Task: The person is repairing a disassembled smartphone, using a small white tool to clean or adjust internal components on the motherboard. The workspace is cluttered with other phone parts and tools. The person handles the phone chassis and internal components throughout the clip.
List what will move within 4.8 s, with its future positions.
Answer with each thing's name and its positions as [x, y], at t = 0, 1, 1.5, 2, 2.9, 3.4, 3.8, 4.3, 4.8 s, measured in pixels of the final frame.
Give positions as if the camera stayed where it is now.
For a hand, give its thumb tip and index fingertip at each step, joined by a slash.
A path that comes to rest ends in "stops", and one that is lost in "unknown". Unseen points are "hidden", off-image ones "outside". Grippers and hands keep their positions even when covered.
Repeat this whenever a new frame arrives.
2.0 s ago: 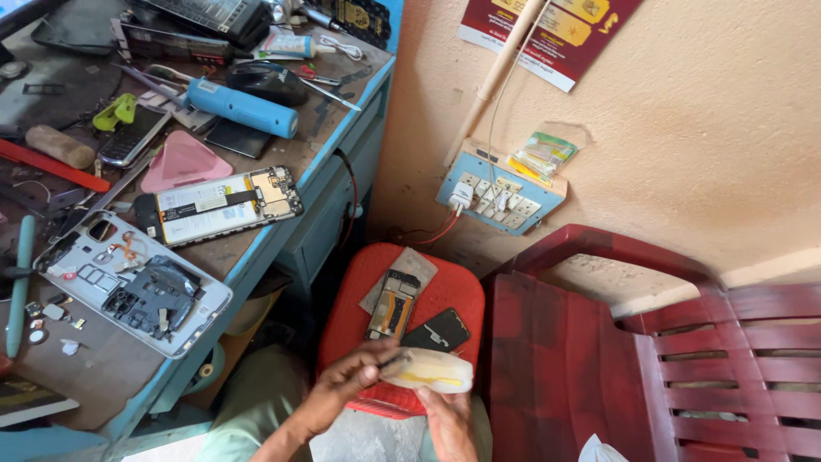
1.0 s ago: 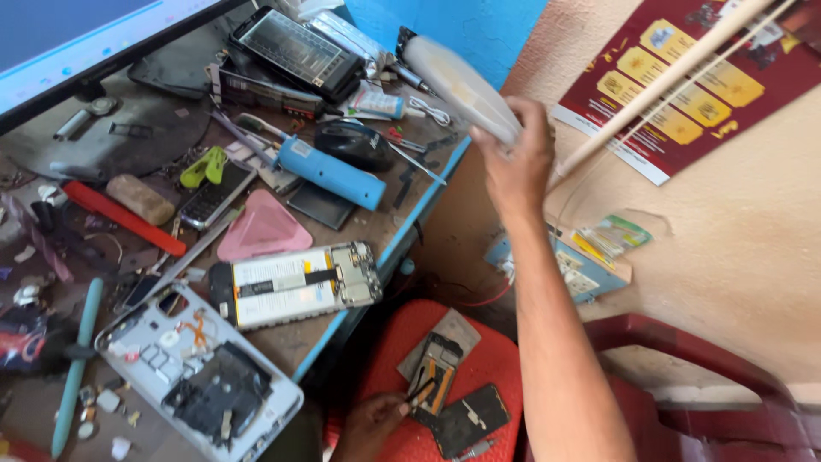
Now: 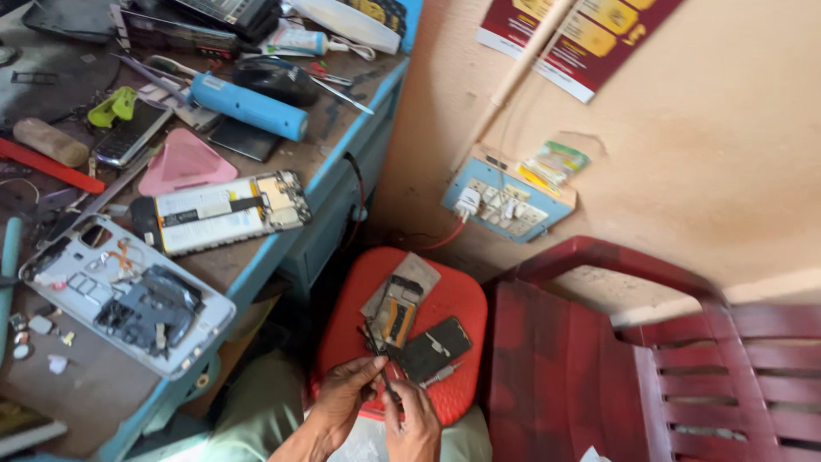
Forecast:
thin dark-handled tool: [381, 366] outside hidden hidden hidden hidden hidden hidden hidden
phone chassis with orange strips: [396, 313] [396, 313] [396, 313] [396, 313] [411, 323] [414, 334] [398, 419] [375, 411] [370, 403]
small metal screwdriver: [437, 376] [437, 376] [437, 376] [437, 376] [437, 376] [437, 376] [437, 376] [450, 385] [456, 392]
left hand: [378, 362]/[384, 368] outside outside outside [393, 332]/[380, 322] [397, 345]/[397, 340] [386, 389]/[395, 390] [373, 359]/[380, 369] [369, 354]/[375, 360]
right hand: [388, 393]/[398, 381] outside outside outside [467, 448]/[467, 436] [461, 441]/[462, 428] [408, 433]/[402, 420] [458, 375]/[471, 375] [458, 382]/[469, 375]

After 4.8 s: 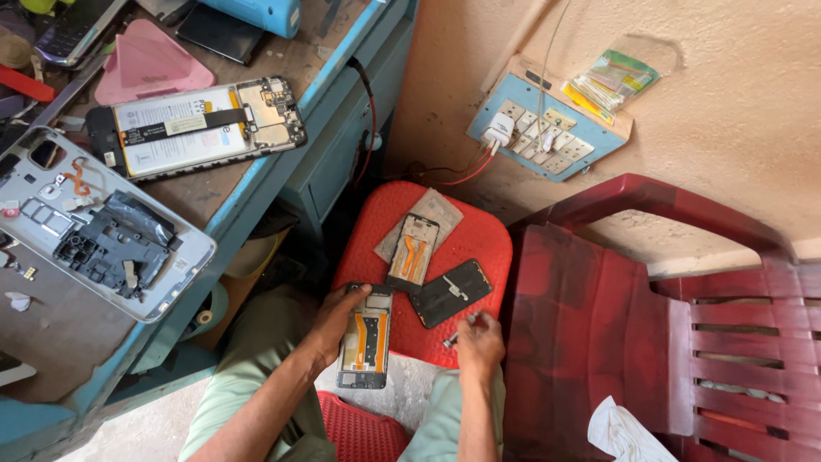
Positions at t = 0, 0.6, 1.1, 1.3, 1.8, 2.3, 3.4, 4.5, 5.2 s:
phone chassis with orange strips: [366, 338] [374, 337] [366, 335] [367, 335] [370, 334] [371, 335] [403, 309] stops
small metal screwdriver: [460, 330] [474, 329] [463, 267] [462, 264] [481, 257] [452, 249] [221, 64] outside outside
left hand: [366, 288]/[373, 295] [372, 286]/[399, 288] [366, 286]/[385, 280] [367, 285]/[386, 279] [371, 284]/[389, 279] [372, 285]/[390, 280] [397, 288]/[408, 283] stops
right hand: [462, 321]/[475, 314] [468, 320]/[465, 316] [455, 264]/[459, 255] [456, 264]/[457, 249] [472, 256]/[471, 248] [445, 248]/[451, 246] [155, 47]/[152, 23] [127, 11]/outside [100, 15]/outside

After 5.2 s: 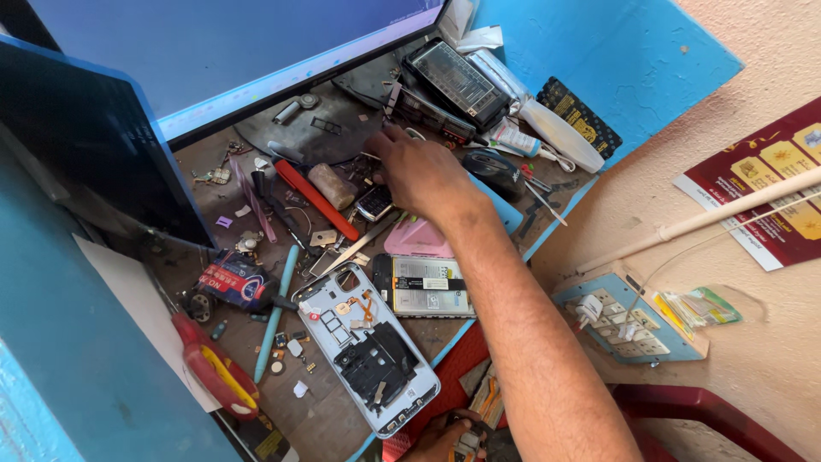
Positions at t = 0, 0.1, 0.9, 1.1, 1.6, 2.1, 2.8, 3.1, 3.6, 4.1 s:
phone chassis with orange strips: [467, 445] [468, 445] [465, 445] [462, 443] outside outside outside outside outside outside
small metal screwdriver: [373, 158] [373, 160] [400, 168] [443, 231] [521, 345] [576, 427] [579, 446] outside [580, 449] [568, 424]
black phone display panel: [517, 454] [517, 454] [517, 454] [517, 454] [517, 454] [517, 454] [517, 454] outside outside outside
magnet covered with small screws: [363, 169] [365, 169] [396, 124] [442, 129] [601, 362] [562, 415] [555, 409] [555, 409] [555, 409] [553, 418]
left hand: [465, 422]/[475, 418] [465, 422]/[475, 418] [464, 415]/[474, 412] [464, 415]/[473, 411] [458, 413]/[468, 411] [476, 443]/[488, 440] [477, 440]/[489, 439] [476, 438]/[488, 437] [476, 437]/[488, 434] [475, 434]/[484, 429]
right hand: [383, 178]/[370, 146] [383, 177]/[381, 146] [393, 144]/[394, 115] [438, 143]/[446, 117] [593, 370]/[599, 354] [559, 422]/[558, 413] [562, 434]/[568, 427] outside/[558, 455] [571, 440]/[573, 432] [552, 429]/[559, 412]

